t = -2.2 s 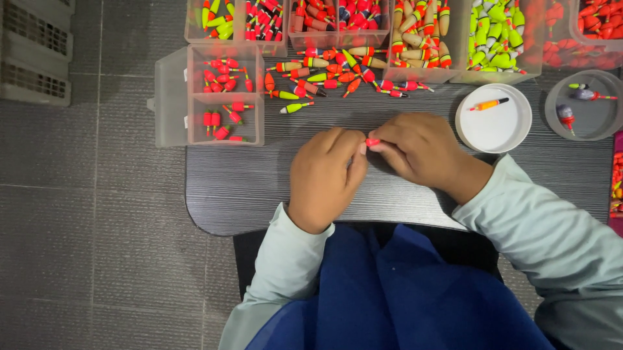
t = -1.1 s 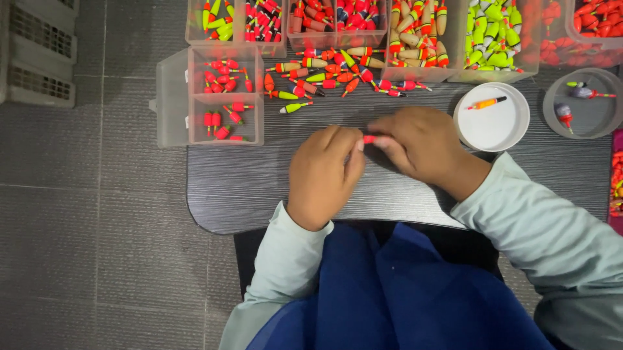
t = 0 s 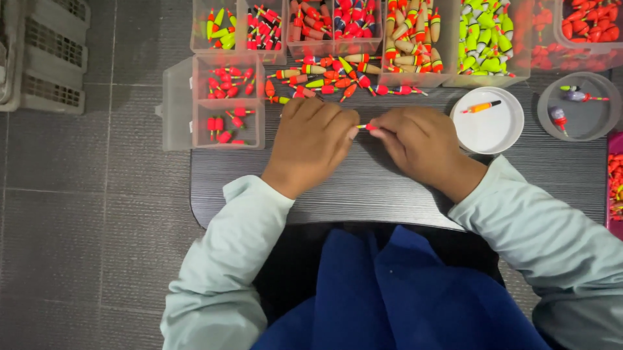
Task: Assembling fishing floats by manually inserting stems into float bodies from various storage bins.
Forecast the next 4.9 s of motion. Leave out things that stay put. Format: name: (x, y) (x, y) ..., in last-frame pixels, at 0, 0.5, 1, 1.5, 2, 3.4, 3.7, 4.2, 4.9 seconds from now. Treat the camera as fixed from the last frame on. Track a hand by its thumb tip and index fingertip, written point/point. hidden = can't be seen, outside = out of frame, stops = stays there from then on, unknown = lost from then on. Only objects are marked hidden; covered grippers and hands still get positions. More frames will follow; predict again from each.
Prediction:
slim red and navy float: (370, 127) (369, 131) (370, 131) (370, 132) (308, 108) hidden hidden hidden hidden
salmon-orange float with black end: (308, 92) (308, 92) (308, 92) (308, 92) hidden (361, 124) (369, 115) stops
left hand: (355, 132)/(352, 124) (359, 136)/(358, 129) (360, 137)/(357, 130) (360, 137)/(357, 129) (319, 95)/(313, 106) (365, 132)/(367, 112) (352, 116)/(359, 116) (349, 116)/(356, 116) (348, 116)/(349, 121)
right hand: (372, 131)/(372, 122) (370, 135)/(373, 125) (370, 138)/(373, 125) (371, 138)/(372, 126) (377, 135)/(377, 114) (371, 132)/(368, 123) (378, 120)/(378, 112) stops

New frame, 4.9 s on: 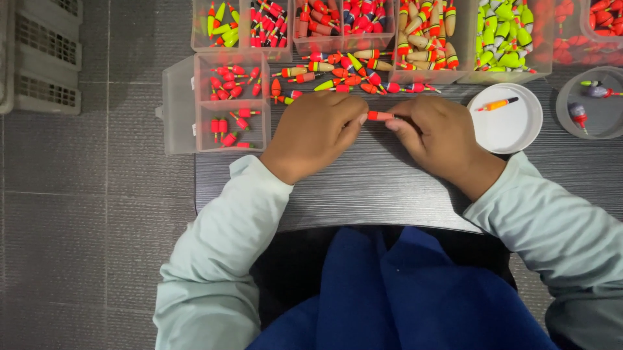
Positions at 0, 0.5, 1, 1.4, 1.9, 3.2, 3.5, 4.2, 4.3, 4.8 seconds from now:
salmon-orange float with black end: (382, 116) (381, 113) (380, 115) (378, 116) (331, 41) hidden hidden hidden hidden hidden
neon yellow float with white end: (294, 131) (294, 131) (294, 131) (294, 131) (294, 131) (390, 133) (389, 131) (388, 132) (387, 135) (385, 138)
left hand: (360, 117)/(361, 122) (359, 114)/(359, 120) (358, 115)/(358, 119) (356, 116)/(360, 114) (295, 66)/(295, 41) (380, 131)/(381, 138) (378, 125)/(377, 138) (383, 134)/(379, 137) (380, 132)/(375, 142) (381, 140)/(381, 140)
right hand: (387, 124)/(390, 109) (387, 123)/(392, 105) (389, 120)/(390, 108) (386, 124)/(389, 111) (340, 47)/(360, 63) (396, 138)/(393, 131) (397, 136)/(392, 133) stops

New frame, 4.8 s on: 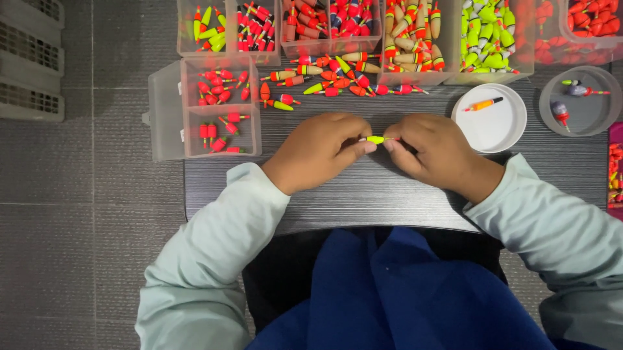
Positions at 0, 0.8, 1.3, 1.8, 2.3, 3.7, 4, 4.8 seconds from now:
neon yellow float with white end: (375, 140) (383, 127) hidden hidden hidden hidden hidden hidden
red cylindrical float with green tip: (331, 91) (331, 91) (337, 95) (377, 135) (386, 134) stops
left hand: (371, 142)/(371, 142) (368, 135)/(369, 116) (330, 103)/(328, 92) (376, 141)/(380, 126) (373, 139)/(377, 134) (368, 135)/(368, 137) (369, 136)/(369, 137) (369, 141)/(367, 139)
right hand: (387, 142)/(382, 138) (400, 131)/(402, 128) (486, 61)/(503, 58) (387, 145)/(383, 137) (384, 139)/(392, 131) (385, 141)/(389, 127) stops

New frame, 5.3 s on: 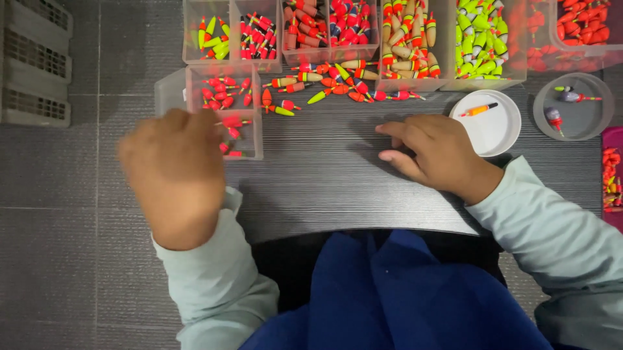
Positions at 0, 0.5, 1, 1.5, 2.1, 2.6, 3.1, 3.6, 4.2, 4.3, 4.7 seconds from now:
yellow and orange tapered float: (318, 96) (345, 112) (370, 127) (372, 134) (370, 136) (370, 136) (372, 137) (371, 136) (373, 137) (374, 137) (236, 54)
left hand: (216, 137)/(210, 137) (317, 106)/(315, 97) (355, 126)/(363, 119) (367, 138)/(368, 129) (373, 143)/(369, 125) (369, 141)/(366, 130) (369, 141)/(368, 130) (370, 142)/(370, 129) (370, 142)/(369, 129) (370, 141)/(370, 131) (239, 67)/(240, 57)
right hand: (383, 155)/(381, 130) (381, 151)/(380, 127) (384, 135)/(382, 119) (386, 138)/(384, 131) stops

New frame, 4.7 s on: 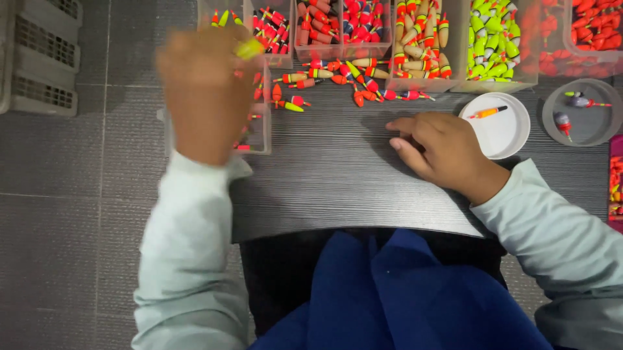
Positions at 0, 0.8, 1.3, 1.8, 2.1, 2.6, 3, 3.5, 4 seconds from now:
yellow and orange tapered float: (290, 106) (349, 127) (385, 140) stops
left hand: (253, 61)/(254, 51) (301, 106)/(302, 108) (377, 145)/(380, 139) (366, 133)/(370, 139) stops

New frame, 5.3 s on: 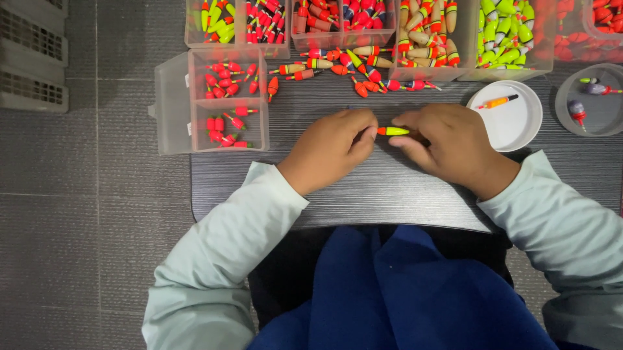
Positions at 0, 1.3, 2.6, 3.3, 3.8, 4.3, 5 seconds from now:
plump red and navy float: hidden (366, 128) (387, 132) stops
left hand: (375, 129)/(371, 138) (356, 122)/(362, 113) (387, 137)/(385, 132) (385, 135)/(389, 123) stops

